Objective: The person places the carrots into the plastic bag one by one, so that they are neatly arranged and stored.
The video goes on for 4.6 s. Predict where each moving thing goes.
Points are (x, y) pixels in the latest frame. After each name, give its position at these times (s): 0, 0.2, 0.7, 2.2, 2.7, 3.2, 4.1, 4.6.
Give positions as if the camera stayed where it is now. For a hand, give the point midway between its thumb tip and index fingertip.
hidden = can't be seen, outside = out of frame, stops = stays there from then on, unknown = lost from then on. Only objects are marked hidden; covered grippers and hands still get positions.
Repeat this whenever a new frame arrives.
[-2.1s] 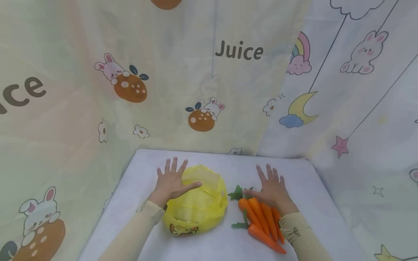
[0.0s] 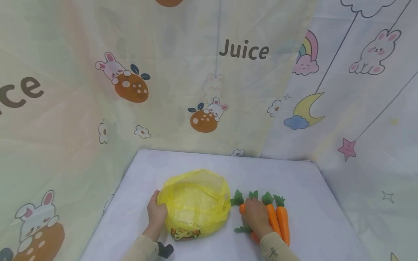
orange toy carrot: (244, 210) (244, 210) (242, 200) (192, 198) (188, 199) (184, 199) (180, 197) (179, 197)
right hand: (248, 212) (248, 213) (240, 192) (196, 189) (192, 192) (189, 192) (184, 198) (192, 193)

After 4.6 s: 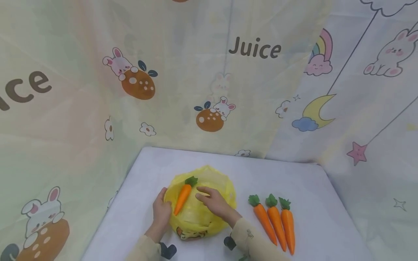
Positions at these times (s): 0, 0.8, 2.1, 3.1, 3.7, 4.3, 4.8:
orange toy carrot: (265, 255) (265, 255) (262, 260) (254, 260) (224, 259) (204, 245) (196, 220)
right hand: (197, 193) (238, 196) outside outside (222, 260) (200, 241) (194, 207)

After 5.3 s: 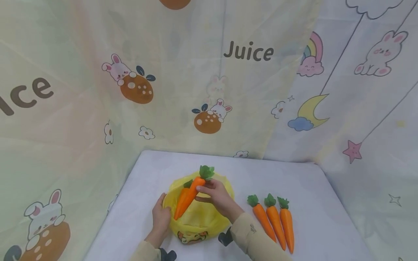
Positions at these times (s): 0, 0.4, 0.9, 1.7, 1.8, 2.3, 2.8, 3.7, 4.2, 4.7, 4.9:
orange toy carrot: (191, 194) (194, 199) (197, 201) (199, 204) (198, 203) (195, 201) stops
orange toy carrot: (263, 220) (263, 220) (263, 220) (263, 220) (263, 220) (263, 220) (263, 220) (263, 220) (263, 220) (263, 220) (264, 211)
right hand: (197, 185) (199, 190) (201, 194) (204, 198) (203, 197) (201, 198) (196, 202) (227, 183) (251, 193) (261, 208) (262, 210)

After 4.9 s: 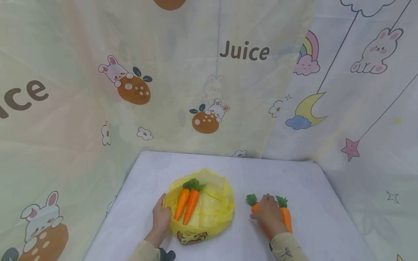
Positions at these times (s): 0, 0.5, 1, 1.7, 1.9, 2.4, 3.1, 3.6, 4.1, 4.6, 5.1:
orange toy carrot: (257, 210) (255, 210) (253, 210) (248, 214) (237, 214) (206, 205) (201, 192) (202, 203) stops
right hand: (261, 209) (259, 210) (259, 210) (246, 203) (235, 202) (209, 191) (209, 184) (208, 196) (205, 198) stops

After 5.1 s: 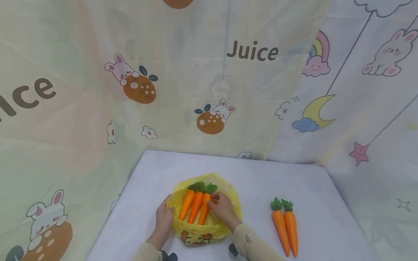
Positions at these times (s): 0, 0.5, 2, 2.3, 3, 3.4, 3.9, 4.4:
orange toy carrot: (280, 227) (280, 227) (280, 227) (280, 227) (274, 231) (260, 224) (233, 208) (219, 192)
right hand: (210, 201) (210, 198) (275, 205) (275, 210) (274, 223) (259, 208) (234, 191) (225, 182)

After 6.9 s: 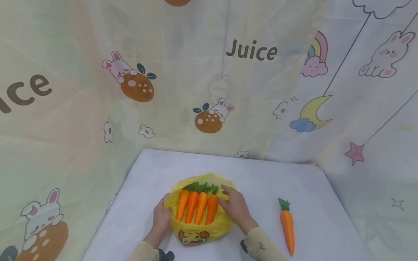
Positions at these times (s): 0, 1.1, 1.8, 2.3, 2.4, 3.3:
orange toy carrot: (287, 228) (287, 228) (290, 229) (290, 229) (288, 229) (243, 228)
right hand: (221, 193) (285, 201) (289, 218) (289, 224) (287, 224) (235, 214)

